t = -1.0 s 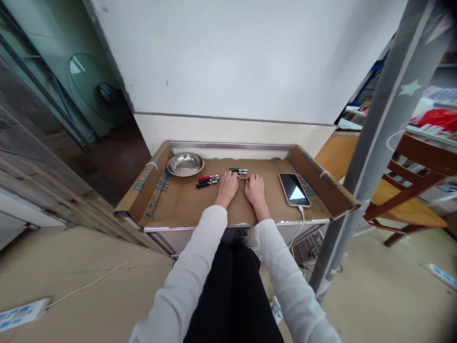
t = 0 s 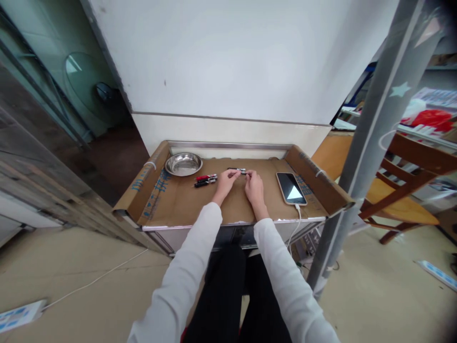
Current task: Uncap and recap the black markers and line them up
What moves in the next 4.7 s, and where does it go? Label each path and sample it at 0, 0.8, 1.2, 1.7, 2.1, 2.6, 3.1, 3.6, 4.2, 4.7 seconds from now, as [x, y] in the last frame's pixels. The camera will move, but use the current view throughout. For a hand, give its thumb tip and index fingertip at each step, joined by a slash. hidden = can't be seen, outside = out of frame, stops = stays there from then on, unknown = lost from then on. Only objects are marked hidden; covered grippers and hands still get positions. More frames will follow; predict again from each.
black marker: [238, 173] [237, 174] [237, 174] [237, 173] [240, 180] [238, 177] [205, 186] stops
left hand: [240, 173]/[240, 173] [241, 173]/[242, 173] [239, 174]/[240, 173] [236, 179]/[240, 170] [242, 182]/[240, 178] [239, 179]/[241, 175] [214, 185]/[215, 181] [223, 183]/[226, 178] [233, 176]/[233, 174] [229, 175]/[234, 175]

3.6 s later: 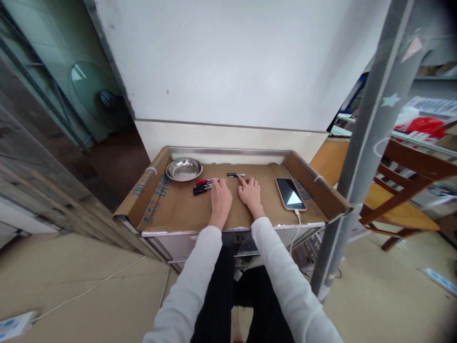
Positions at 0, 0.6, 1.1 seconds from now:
left hand: [223, 188]/[225, 183] [232, 181]/[233, 179] [229, 180]/[234, 180]

